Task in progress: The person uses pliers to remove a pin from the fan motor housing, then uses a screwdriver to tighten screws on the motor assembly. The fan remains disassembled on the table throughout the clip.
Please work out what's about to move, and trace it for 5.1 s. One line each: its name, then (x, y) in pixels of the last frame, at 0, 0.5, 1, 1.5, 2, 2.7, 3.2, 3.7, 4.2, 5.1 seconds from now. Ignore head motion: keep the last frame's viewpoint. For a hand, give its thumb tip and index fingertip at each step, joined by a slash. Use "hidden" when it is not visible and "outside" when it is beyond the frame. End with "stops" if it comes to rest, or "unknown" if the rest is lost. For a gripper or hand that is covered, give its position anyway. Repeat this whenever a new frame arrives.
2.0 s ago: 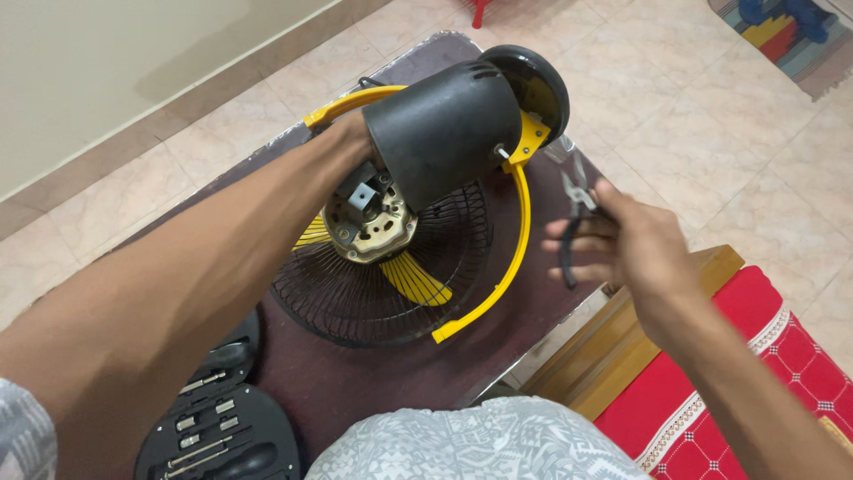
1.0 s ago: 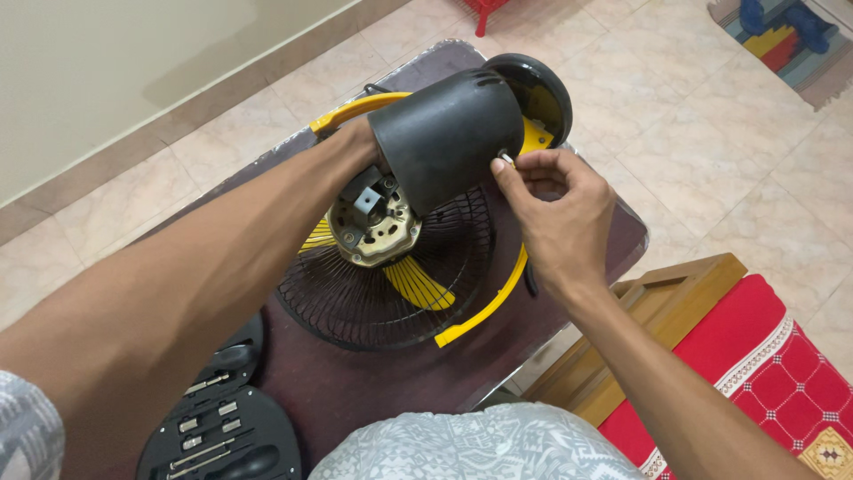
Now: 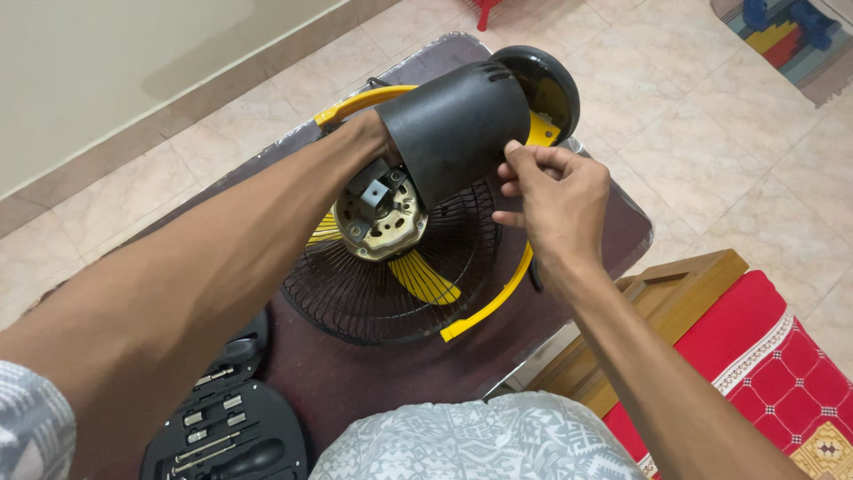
black-handled needle-nose pliers: (536, 277) (536, 277) (536, 277) (582, 232) (558, 213) (557, 194) (529, 200) (552, 194) stops
left hand: (458, 108)/(483, 113) (463, 110)/(488, 113) (475, 122)/(497, 115) (476, 105)/(501, 110) (470, 108)/(497, 116) stops
right hand: (510, 144)/(503, 158) (502, 145)/(507, 151) (556, 214)/(581, 191) (573, 240)/(576, 245) (584, 183)/(507, 202) (579, 182)/(516, 186) (548, 187)/(517, 223) (581, 188)/(519, 187) (574, 185)/(513, 180) (580, 193)/(516, 191)

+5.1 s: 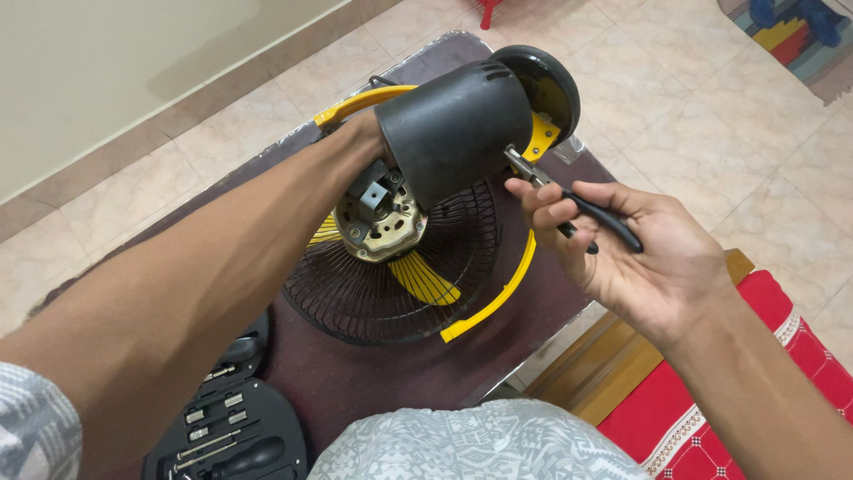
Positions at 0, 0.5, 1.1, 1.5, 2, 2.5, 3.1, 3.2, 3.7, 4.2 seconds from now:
black-handled needle-nose pliers: (557, 195) (558, 195) (560, 194) (557, 195) (535, 203) (550, 198) (538, 205) (543, 212) (545, 203) (579, 233)
left hand: (475, 111)/(502, 117) (479, 112)/(502, 127) (479, 123)/(505, 136) (480, 122)/(505, 133) (476, 117)/(504, 127) (478, 123)/(505, 131) (476, 117)/(503, 122) (476, 117)/(503, 123) (478, 122)/(505, 127) (475, 113)/(503, 117)
right hand: (585, 191)/(520, 189) (584, 188)/(518, 185) (592, 188)/(525, 190) (587, 191)/(526, 192) (560, 196)/(539, 240) (584, 189)/(520, 199) (559, 197)/(534, 233) (574, 192)/(520, 222) (565, 193)/(514, 214) (555, 245)/(591, 223)

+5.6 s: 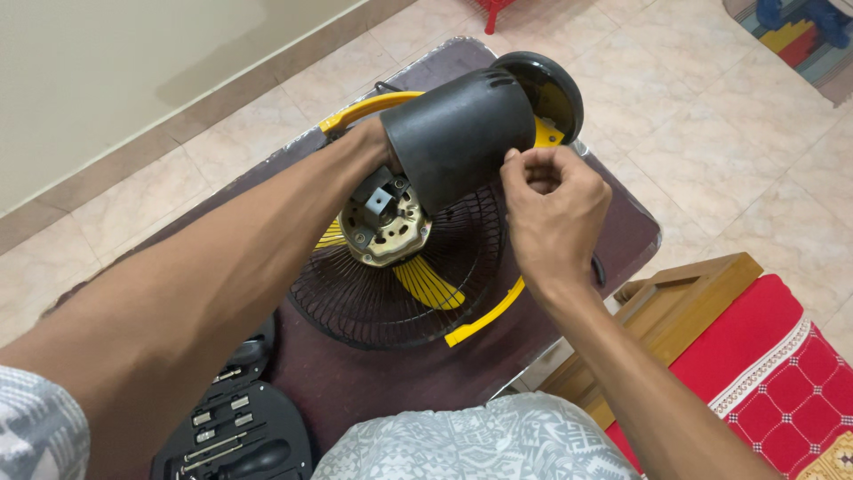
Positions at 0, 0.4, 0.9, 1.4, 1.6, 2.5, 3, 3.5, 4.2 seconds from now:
right hand: (509, 151)/(517, 161) (515, 146)/(514, 170) (511, 154)/(517, 171) (509, 152)/(513, 171) (508, 158)/(516, 171) (513, 162)/(511, 164) (509, 154)/(500, 166) (514, 154)/(510, 177) (515, 148)/(506, 179)

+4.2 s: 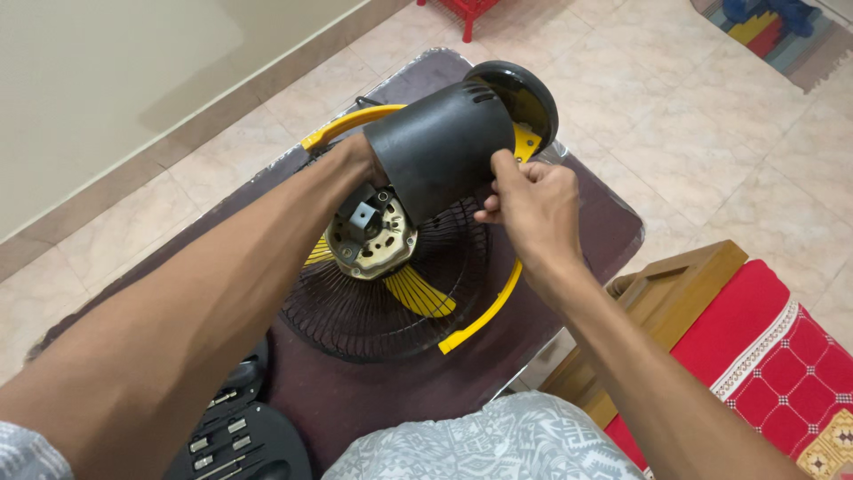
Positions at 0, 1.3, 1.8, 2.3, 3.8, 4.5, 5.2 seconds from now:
black cylindrical motor cover: (440, 149) (443, 151) (440, 153) (440, 149) (441, 144) (441, 144) (405, 106)
left hand: (444, 132)/(465, 133) (450, 136)/(471, 136) (448, 134)/(470, 136) (453, 140)/(478, 141) (459, 130)/(482, 130) (471, 137)/(491, 124) (405, 136)/(403, 134)
right hand: (497, 153)/(491, 183) (504, 159)/(498, 189) (498, 168)/(506, 166) (498, 171)/(511, 168) (472, 326)/(469, 317) (469, 326)/(466, 320) (534, 261)/(537, 263)

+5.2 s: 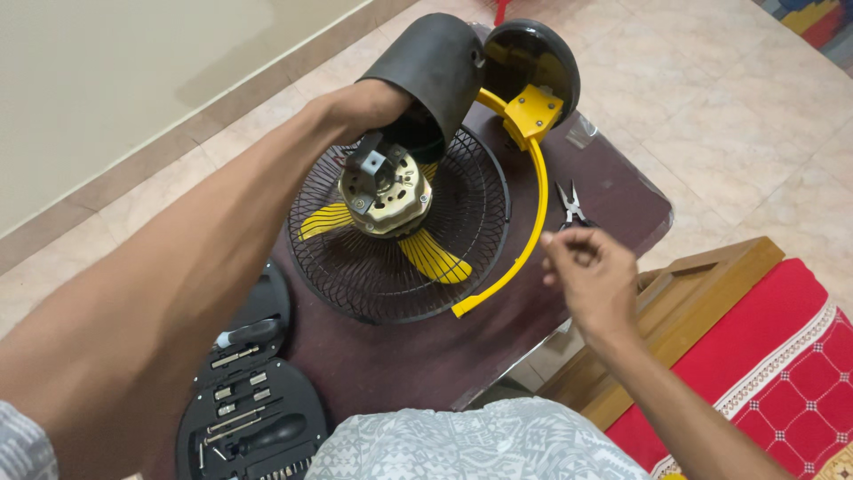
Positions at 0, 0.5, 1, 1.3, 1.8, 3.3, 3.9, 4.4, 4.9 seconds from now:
black cylindrical motor cover: (424, 83) (415, 87) (409, 68) (391, 84) (401, 125) (400, 96) (417, 79) (419, 73) (416, 51)
green rotary switch with metal shaft: hidden hidden (410, 112) hidden hidden (379, 104) hidden hidden (400, 97)
left hand: (423, 113)/(421, 112) (411, 130)/(414, 132) (398, 97)/(418, 113) (384, 112)/(399, 104) (278, 284)/(279, 261) (350, 122)/(367, 95) (360, 98)/(381, 70) (421, 93)/(430, 93) (420, 115)/(421, 112)
right hand: (547, 239)/(549, 242) (507, 152)/(502, 147) (433, 121)/(427, 64) (427, 114)/(437, 89) (197, 241)/(209, 232) (417, 116)/outside (419, 61)/(420, 32) (415, 63)/(420, 15) (417, 22)/(426, 22)

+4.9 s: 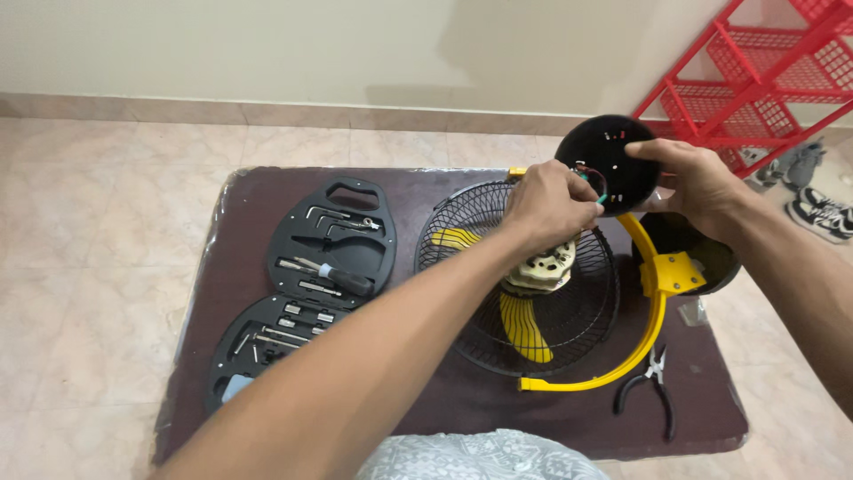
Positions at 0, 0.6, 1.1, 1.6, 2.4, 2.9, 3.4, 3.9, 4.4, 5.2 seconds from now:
black cylindrical motor cover: (608, 163) (627, 179) stops
green rotary switch with metal shaft: (586, 187) (591, 201) (614, 189) (647, 206) (642, 213) (647, 220) (655, 227) (655, 225) (651, 224) (629, 221)
left hand: (596, 208)/(593, 206) (602, 241)/(607, 223) (614, 235)/(617, 220) (654, 219)/(641, 192) (634, 219)/(628, 208) (631, 209)/(636, 204) (644, 222)/(646, 214) (643, 221)/(641, 213) (639, 222)/(636, 216) (600, 136)/(579, 141)
right hand: (635, 146)/(625, 148) (684, 179)/(708, 135) (635, 196)/(620, 186) (650, 220)/(642, 198) (668, 225)/(635, 201) (668, 229)/(637, 211) (665, 234)/(640, 218) (669, 228)/(638, 210) (666, 227)/(634, 210) (654, 226)/(622, 212)

